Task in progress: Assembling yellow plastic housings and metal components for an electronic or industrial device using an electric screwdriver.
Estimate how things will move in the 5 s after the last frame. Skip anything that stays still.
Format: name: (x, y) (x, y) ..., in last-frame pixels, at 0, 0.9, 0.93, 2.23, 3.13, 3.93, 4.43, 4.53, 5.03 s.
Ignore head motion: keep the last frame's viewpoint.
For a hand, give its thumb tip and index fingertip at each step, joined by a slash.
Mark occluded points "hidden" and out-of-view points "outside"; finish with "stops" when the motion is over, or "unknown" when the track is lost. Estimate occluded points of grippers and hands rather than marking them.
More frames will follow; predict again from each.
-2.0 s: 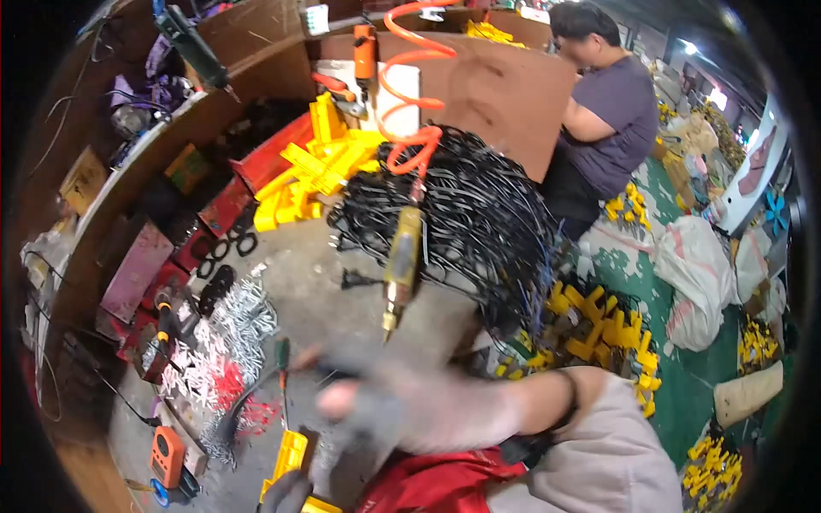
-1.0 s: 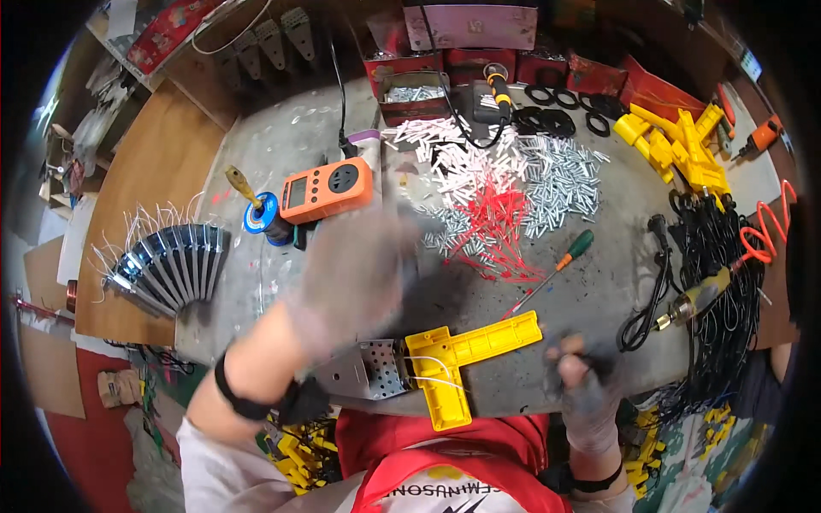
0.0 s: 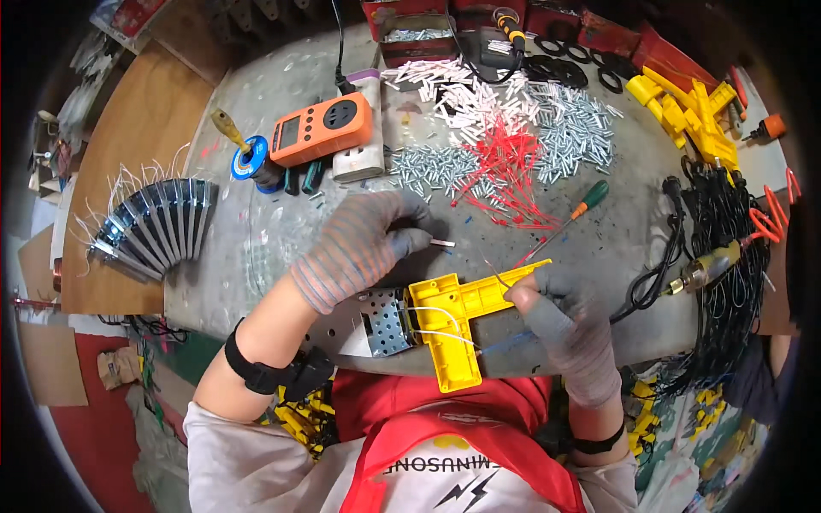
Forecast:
white insulating sleeve: (440, 242) (464, 269) (465, 270) (477, 308) (499, 345) (543, 298) (566, 270) (570, 272) hidden
white insulating sleeve: hidden hidden hidden (443, 249) (443, 249) (443, 249) (445, 243) (454, 233) (462, 256)
left hand: (420, 241)/(421, 225) (460, 277)/(455, 264) (460, 278)/(454, 265) (464, 314)/(472, 296) (489, 356)/(485, 347) (408, 301)/(402, 279) (429, 240)/(430, 230) (441, 241)/(441, 229) (478, 298)/(496, 271)
right hand: (523, 298)/(521, 304) (518, 313)/(515, 316) (518, 313)/(515, 316) (522, 329)/(527, 336) (518, 369)/(522, 342) (548, 324)/(549, 324) (533, 274)/(527, 283) (537, 271)/(527, 281) (506, 304)/(513, 302)

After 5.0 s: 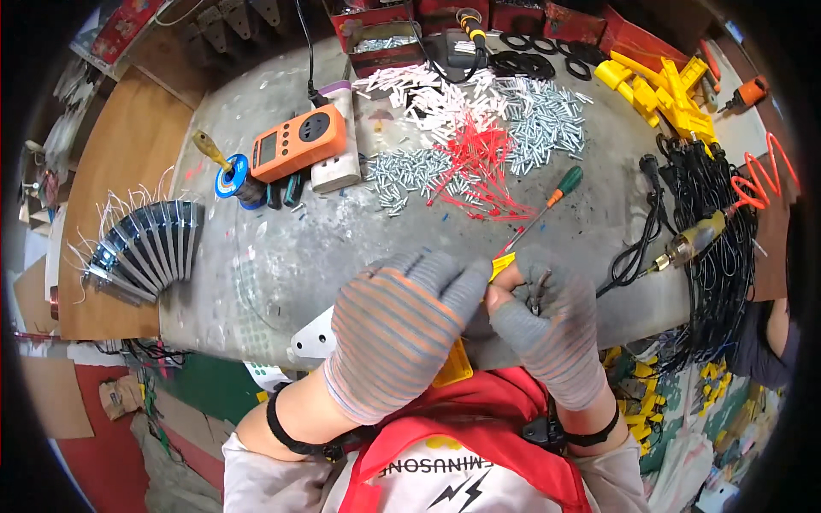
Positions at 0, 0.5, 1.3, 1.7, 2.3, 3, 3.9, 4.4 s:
black power cord: (625, 265) (628, 275) (626, 275) (622, 271) (634, 259) (631, 249) (596, 265) (584, 282)
white insulating sleeve: (441, 252) (452, 280) (452, 291) (454, 302) (492, 343) hidden hidden hidden
red indicator light with leads: hidden hidden hidden hidden hidden hidden (470, 296) (404, 301)
left hand: (460, 291)/(475, 263) (456, 296)/(452, 274) (451, 313)/(455, 297) (466, 325)/(468, 313) (478, 348)/(463, 339) (470, 221)/(470, 215) (432, 319)/(431, 304) (402, 320)/(404, 307)
right hand: (489, 295)/(496, 293) (504, 302)/(499, 295) (497, 317)/(502, 312) (510, 337)/(517, 329) (497, 353)/(505, 340) (584, 308)/(540, 320) (506, 309)/(510, 303) (471, 339)/(486, 328)

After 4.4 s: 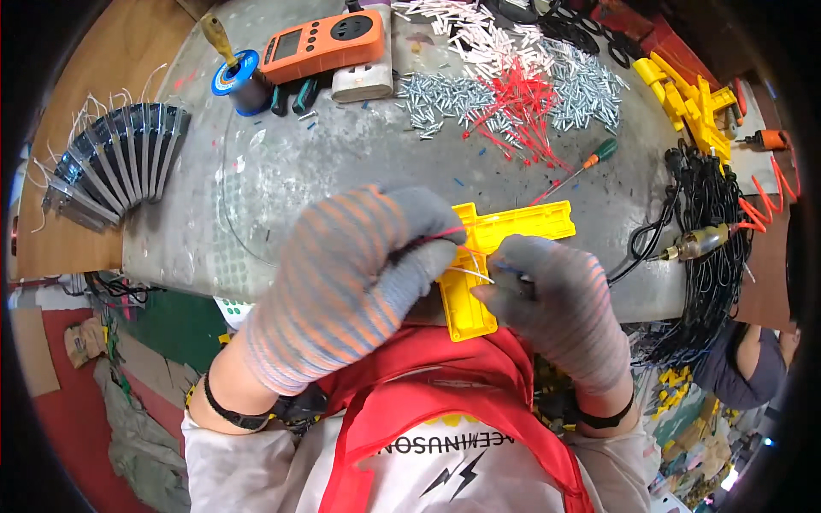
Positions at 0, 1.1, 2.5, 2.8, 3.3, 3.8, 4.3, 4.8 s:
black power cord: (640, 244) (639, 232) (615, 231) (620, 234) (638, 233) stops
red indicator light with leads: (443, 233) (454, 248) (467, 283) (460, 285) (448, 290) (453, 274) (459, 257) (464, 241)
left hand: (439, 256)/(439, 241) (455, 273)/(452, 257) (447, 289)/(454, 277) (446, 294)/(454, 279) (451, 300)/(450, 289) (448, 243)/(459, 216) (449, 237)/(452, 222) (455, 244)/(455, 235)
right hand: (495, 291)/(514, 281) (534, 252)/(527, 247) (487, 281)/(494, 268) (482, 303)/(493, 294) (479, 302)/(493, 290) (492, 268)/(491, 244) (492, 269)/(501, 251) (499, 253)/(498, 238)

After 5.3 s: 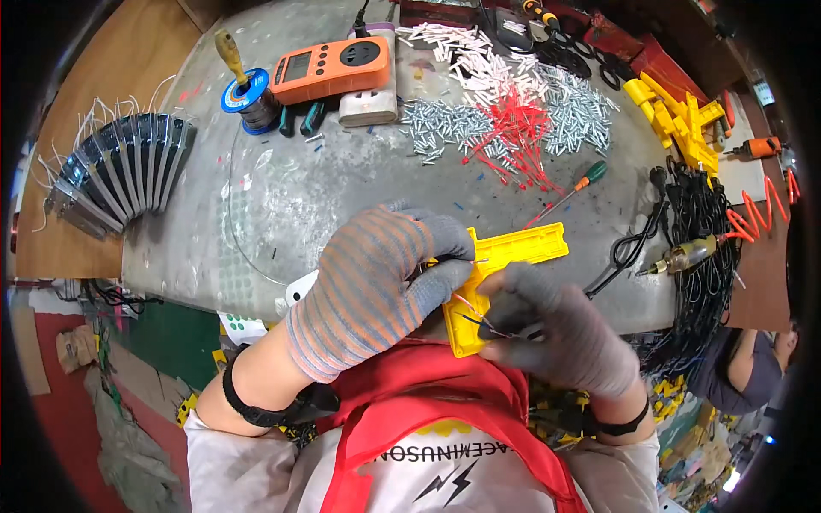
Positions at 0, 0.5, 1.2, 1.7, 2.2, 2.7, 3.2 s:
yellow housing with metal plate: (464, 280) (464, 275) (464, 277) (463, 277) (464, 265) (458, 273) (450, 268)
black power cord: (625, 253) (626, 251) (618, 248) (614, 246) (620, 244) (614, 250) (613, 278)
red indicator light with leads: (470, 262) hidden hidden hidden hidden hidden (439, 279)
left hand: (458, 277)/(457, 265) (458, 285)/(455, 275) (454, 287)/(464, 262) (444, 296)/(453, 280) (448, 302)/(456, 289) (458, 309)/(468, 296) (261, 336)/(245, 319)
right hand: (494, 336)/(494, 294) (502, 285)/(503, 279) (491, 279)/(493, 283) (477, 289)/(490, 280) (478, 294)/(483, 302) (483, 320)/(490, 315) (555, 255)/(556, 250)

